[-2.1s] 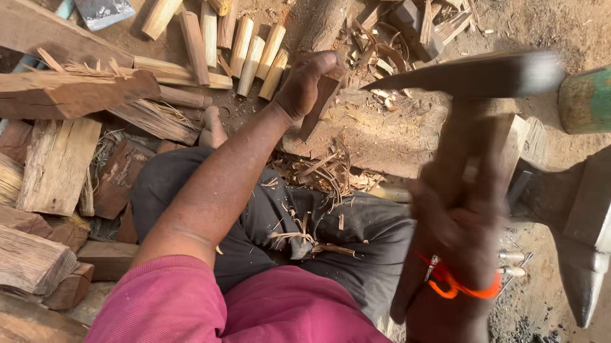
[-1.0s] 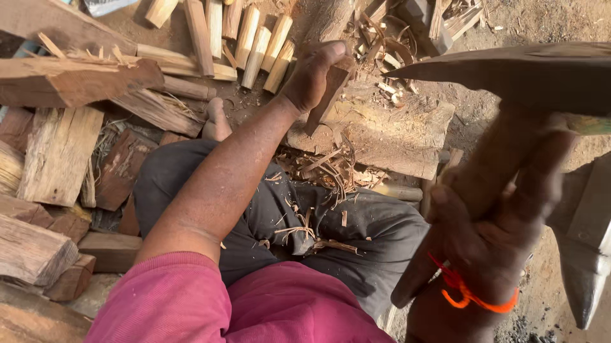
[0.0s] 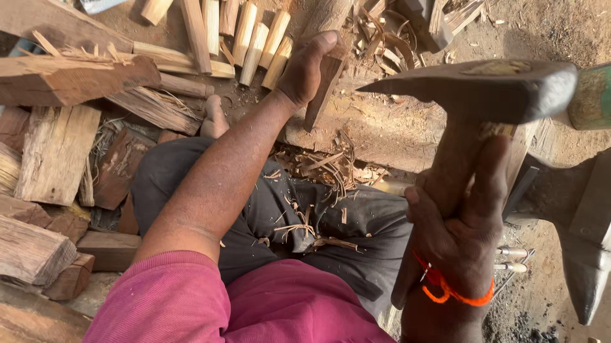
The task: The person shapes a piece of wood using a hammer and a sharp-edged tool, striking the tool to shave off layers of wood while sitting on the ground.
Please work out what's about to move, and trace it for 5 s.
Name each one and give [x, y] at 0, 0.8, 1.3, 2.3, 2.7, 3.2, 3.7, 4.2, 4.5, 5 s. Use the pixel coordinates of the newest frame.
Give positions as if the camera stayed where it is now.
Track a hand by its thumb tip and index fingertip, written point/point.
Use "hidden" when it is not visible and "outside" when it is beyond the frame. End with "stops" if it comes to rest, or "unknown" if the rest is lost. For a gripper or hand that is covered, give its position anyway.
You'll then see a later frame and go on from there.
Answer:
steel adze with wooden handle: [463, 143] [353, 140] [427, 142] [359, 141] [424, 129] [437, 126] [418, 123] [376, 129] [442, 116] [458, 128]
short reddish-brown wood piece: [323, 91] [321, 90] [316, 90] [325, 83] [324, 86] [325, 88] [326, 90] [323, 89] [318, 76] [321, 82]
left hand: [326, 34]/[340, 53] [321, 33]/[338, 52] [323, 36]/[332, 55] [335, 31]/[345, 52] [338, 45]/[343, 62] [338, 46]/[341, 64] [339, 48]/[344, 63] [329, 39]/[337, 58] [326, 34]/[337, 53] [324, 35]/[333, 56]
right hand: [402, 190]/[465, 133] [349, 184]/[366, 134] [393, 195]/[444, 134] [352, 184]/[370, 130] [397, 176]/[460, 125] [401, 175]/[460, 119] [392, 175]/[445, 123] [371, 178]/[398, 120] [399, 176]/[456, 120] [388, 182]/[425, 134]

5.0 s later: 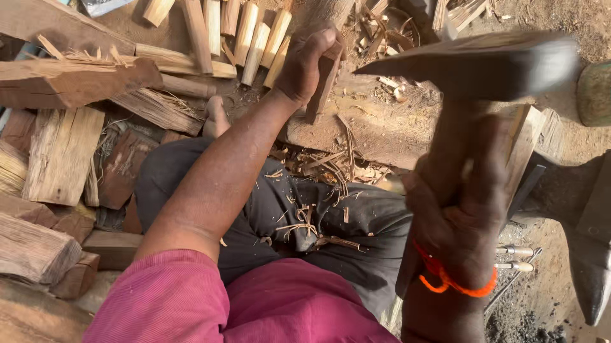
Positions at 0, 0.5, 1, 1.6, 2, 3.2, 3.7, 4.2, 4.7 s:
steel adze with wooden handle: [458, 129] [426, 125] [405, 129] [349, 137] [361, 147] [399, 135] [436, 118] [440, 119] [431, 124]
short reddish-brown wood piece: [323, 84] [320, 78] [321, 81] [313, 76] [315, 69] [328, 87] [326, 88] stops
left hand: [324, 38]/[334, 58] [320, 36]/[332, 49] [315, 30]/[328, 45] [314, 19]/[329, 45] [313, 5]/[327, 21] [339, 32]/[346, 58] [339, 40]/[339, 60] stops
right hand: [388, 183]/[424, 134] [383, 188]/[428, 132] [377, 180]/[413, 123] [357, 177]/[375, 122] [351, 180]/[374, 129] [379, 183]/[418, 122] [402, 176]/[464, 113] [397, 177]/[463, 114] [393, 184]/[454, 122]

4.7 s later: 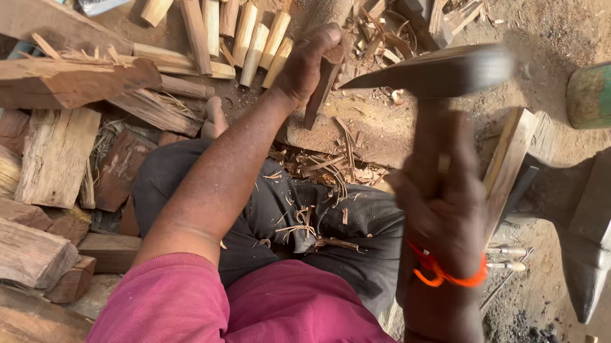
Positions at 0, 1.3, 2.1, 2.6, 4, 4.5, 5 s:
steel adze with wooden handle: [432, 124] [351, 141] [385, 127] [370, 132] [407, 116] [406, 119] [358, 145]
left hand: [338, 38]/[343, 58] [322, 26]/[332, 44] [333, 41]/[335, 55] [324, 32]/[332, 49] [332, 39]/[336, 57] [335, 42]/[339, 60] [330, 37]/[337, 54]
right hand: [393, 183]/[454, 121] [344, 179]/[361, 123] [380, 175]/[424, 113] [363, 177]/[393, 119] [389, 167]/[440, 98] [392, 175]/[446, 107] [353, 185]/[368, 125]

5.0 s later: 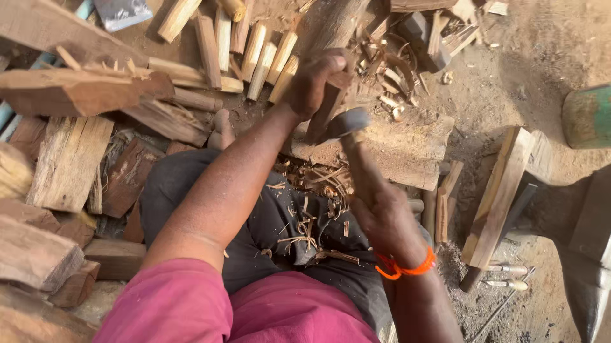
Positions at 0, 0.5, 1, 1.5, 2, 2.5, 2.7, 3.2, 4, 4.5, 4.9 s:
steel adze with wooden handle: [359, 155] [383, 135] [369, 141] [351, 152] [354, 157] [359, 158] [369, 146] [366, 144] [364, 156] [359, 153] [473, 133]
short reddish-brown wood piece: [327, 107] [329, 101] [327, 101] [321, 98] [321, 98] [319, 92] [320, 93] [323, 98] [315, 91] [322, 98] [328, 100]
left hand: [334, 56]/[340, 72] [331, 51]/[341, 67] [333, 51]/[341, 67] [330, 49]/[338, 64] [324, 44]/[334, 59] [318, 21]/[330, 46] [325, 40]/[330, 60] [328, 47]/[331, 62] [315, 26]/[330, 53] [332, 45]/[340, 66] [342, 62]/[341, 77]
right hand: [354, 194]/[369, 136] [384, 183]/[421, 121] [365, 182]/[388, 125] [364, 188]/[384, 134] [349, 195]/[369, 139] [352, 189]/[369, 138] [362, 188]/[381, 133] [361, 184]/[384, 127] [354, 193]/[376, 143] [353, 191]/[373, 138] [411, 188]/[489, 133]

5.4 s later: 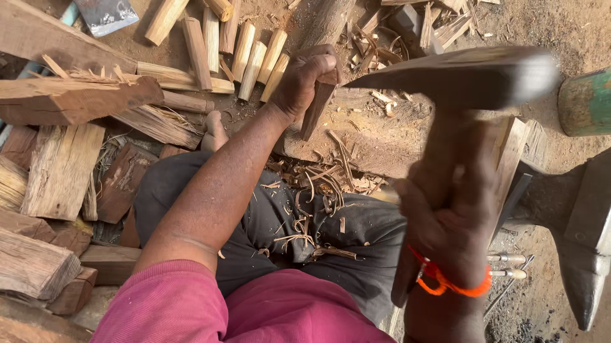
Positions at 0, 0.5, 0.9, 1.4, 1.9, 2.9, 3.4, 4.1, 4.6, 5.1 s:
steel adze with wooden handle: [449, 135] [412, 133] [446, 132] [437, 138] [393, 146] [384, 140] [405, 130] [372, 134] [364, 137] [351, 147]
left hand: [330, 63]/[329, 79] [329, 62]/[330, 78] [330, 59]/[328, 74] [330, 61]/[327, 77] [319, 53]/[322, 66] [325, 57]/[332, 73] [326, 61]/[328, 80] [322, 56]/[330, 73] [323, 55]/[329, 72] [320, 51]/[326, 68]
right hand: [402, 188]/[468, 130] [375, 184]/[425, 126] [397, 187]/[449, 128] [388, 193]/[450, 137] [370, 195]/[403, 135] [371, 187]/[399, 124] [378, 187]/[417, 122] [370, 178]/[401, 108] [368, 180]/[403, 116] [349, 185]/[359, 126]

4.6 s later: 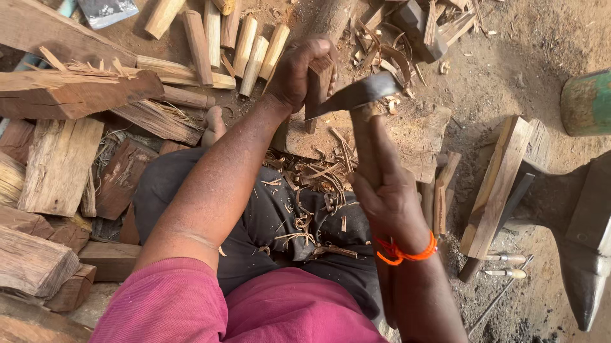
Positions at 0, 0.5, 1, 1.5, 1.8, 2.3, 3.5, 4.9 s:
steel adze with wooden handle: [366, 133] [352, 143] [357, 135] [364, 141] [394, 133] [350, 143] [414, 118] [389, 126]
short reddish-brown wood piece: [316, 93] [318, 93] [313, 89] [315, 91] [311, 91] [310, 82] [315, 97] [320, 95]
left hand: [325, 48]/[332, 66] [323, 45]/[328, 62] [318, 42]/[329, 58] [318, 40]/[325, 55] [315, 39]/[326, 57] [308, 25]/[321, 40] [332, 57]/[334, 67] [333, 51]/[335, 62]
right hand: [369, 177]/[406, 113] [350, 181]/[361, 122] [351, 176]/[373, 119] [358, 178]/[387, 120] [361, 181]/[395, 123] [346, 183]/[367, 130] [383, 181]/[439, 123] [371, 179]/[416, 115]

